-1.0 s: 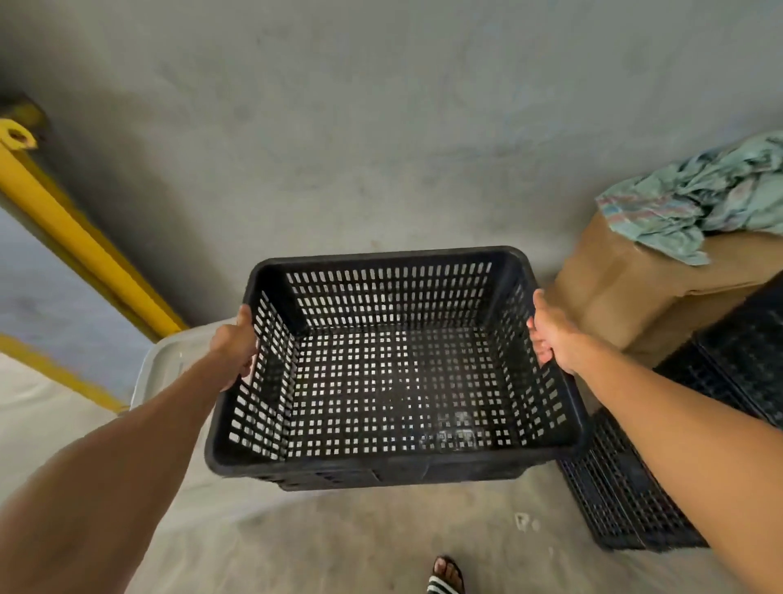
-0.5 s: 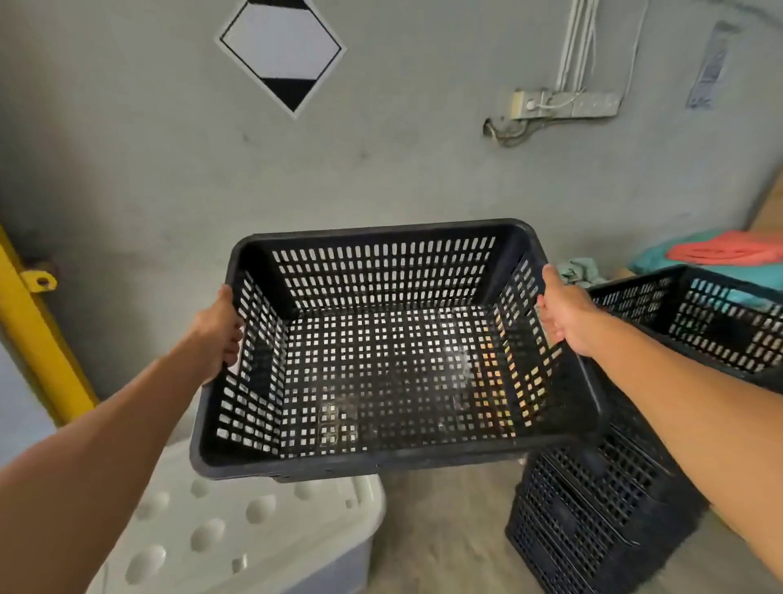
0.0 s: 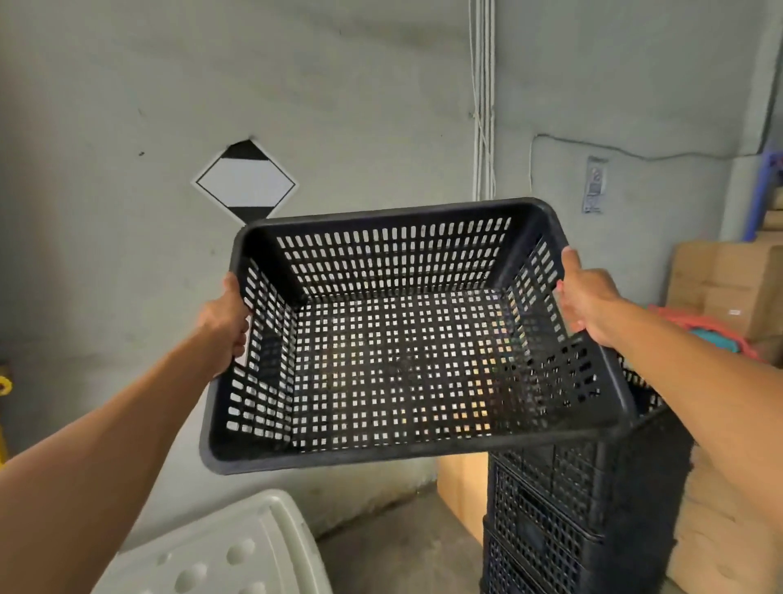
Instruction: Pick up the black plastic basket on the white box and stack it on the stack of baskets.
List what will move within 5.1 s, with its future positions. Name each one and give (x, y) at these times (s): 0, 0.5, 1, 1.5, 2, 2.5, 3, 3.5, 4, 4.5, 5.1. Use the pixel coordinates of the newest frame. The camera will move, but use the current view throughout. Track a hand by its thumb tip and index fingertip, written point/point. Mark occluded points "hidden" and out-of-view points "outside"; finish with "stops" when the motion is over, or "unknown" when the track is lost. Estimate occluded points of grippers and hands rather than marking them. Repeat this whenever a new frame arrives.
black plastic basket: (409, 340) (598, 305) (618, 282) (614, 277) (618, 294) (613, 319) (613, 334) (625, 340) stops
left hand: (233, 272)/(248, 312) (424, 234)/(412, 279) (492, 236)/(474, 273) (522, 237)/(496, 267) (536, 254)/(536, 271) (536, 280)/(549, 281) (536, 294)/(541, 302) (543, 294)/(537, 302) (563, 258)/(534, 239) (575, 281)/(537, 266) (580, 287)/(541, 275)
right hand: (567, 246)/(559, 290) outside/(763, 263) (741, 222)/(725, 254) (688, 232)/(679, 255) (654, 246)/(653, 261) (635, 272)/(636, 275) (635, 273)/(631, 277) (647, 275)/(643, 282) (646, 234)/(640, 218) (653, 256)/(638, 245) (659, 271)/(642, 257)

